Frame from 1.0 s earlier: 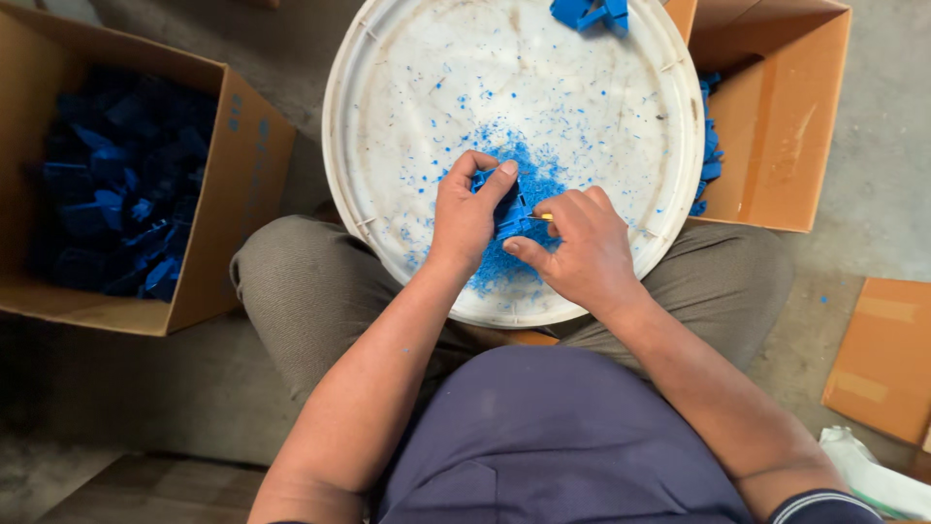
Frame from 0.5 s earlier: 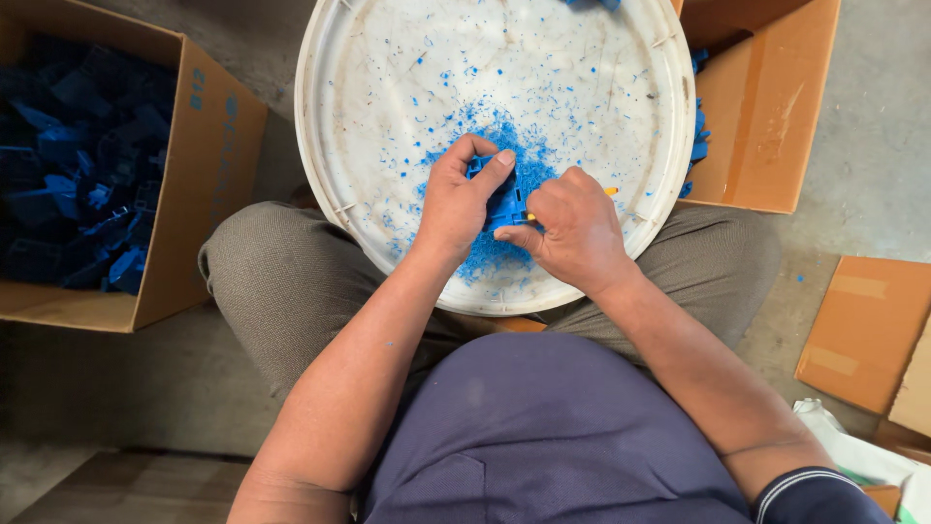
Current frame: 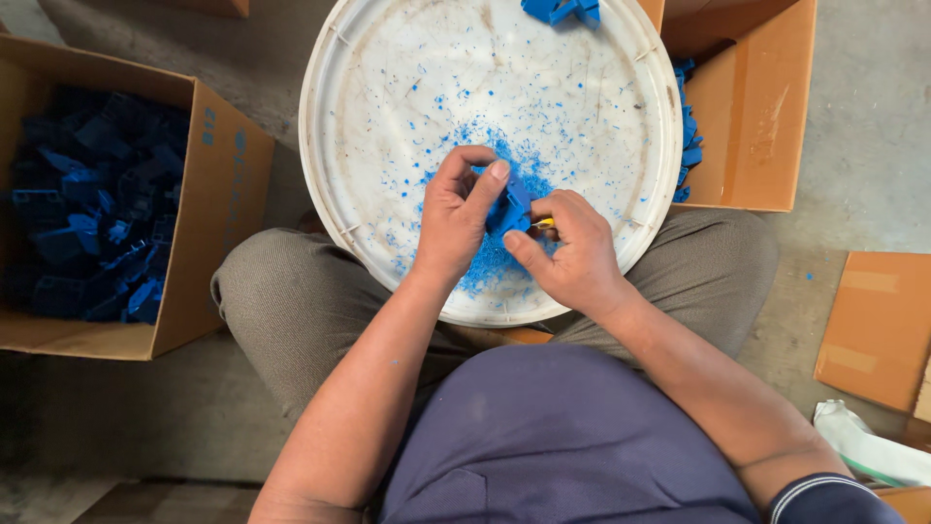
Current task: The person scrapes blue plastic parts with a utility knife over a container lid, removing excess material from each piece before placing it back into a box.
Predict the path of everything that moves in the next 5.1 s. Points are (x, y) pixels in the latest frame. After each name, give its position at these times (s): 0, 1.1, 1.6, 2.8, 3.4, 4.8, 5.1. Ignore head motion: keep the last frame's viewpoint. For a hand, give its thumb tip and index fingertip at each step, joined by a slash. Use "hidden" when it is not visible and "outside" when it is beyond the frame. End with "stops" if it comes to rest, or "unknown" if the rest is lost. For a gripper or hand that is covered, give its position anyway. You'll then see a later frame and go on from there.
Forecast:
blue plastic part: (505, 205) (500, 230) (501, 228) (503, 224) (506, 223) (514, 223) (513, 221)
yellow utility knife: (547, 223) (528, 225) (520, 247) (522, 240) (557, 220) (540, 221) (535, 228)
left hand: (502, 171)/(501, 165) (502, 186)/(493, 186) (502, 188)/(491, 185) (499, 187)/(488, 185) (490, 176)/(496, 182) (506, 177)/(503, 213) (506, 174)/(500, 212)
right hand: (507, 239)/(529, 221) (481, 272)/(524, 227) (477, 264)/(521, 246) (481, 258)/(530, 248) (522, 221)/(537, 223) (493, 266)/(547, 234) (493, 257)/(549, 241)

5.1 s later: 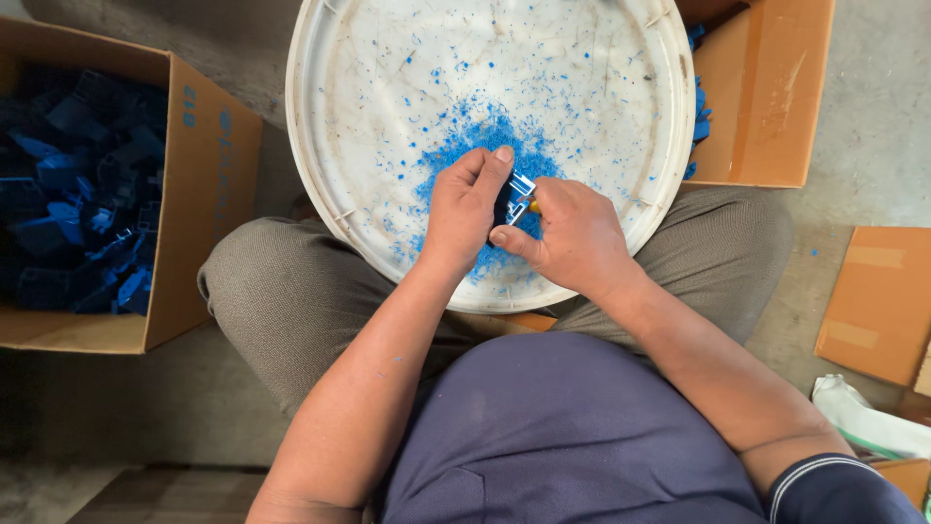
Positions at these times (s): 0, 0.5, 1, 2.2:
blue plastic part: (512, 199) (500, 192) (512, 194) (488, 186)
yellow utility knife: (535, 207) (544, 207) (543, 202) (514, 198)
left hand: (504, 149)/(498, 190) (485, 154)/(496, 167) (501, 188)/(495, 185) (482, 125)/(475, 161)
right hand: (492, 238)/(550, 221) (506, 223)/(539, 222) (501, 214)/(543, 212) (504, 198)/(503, 191)

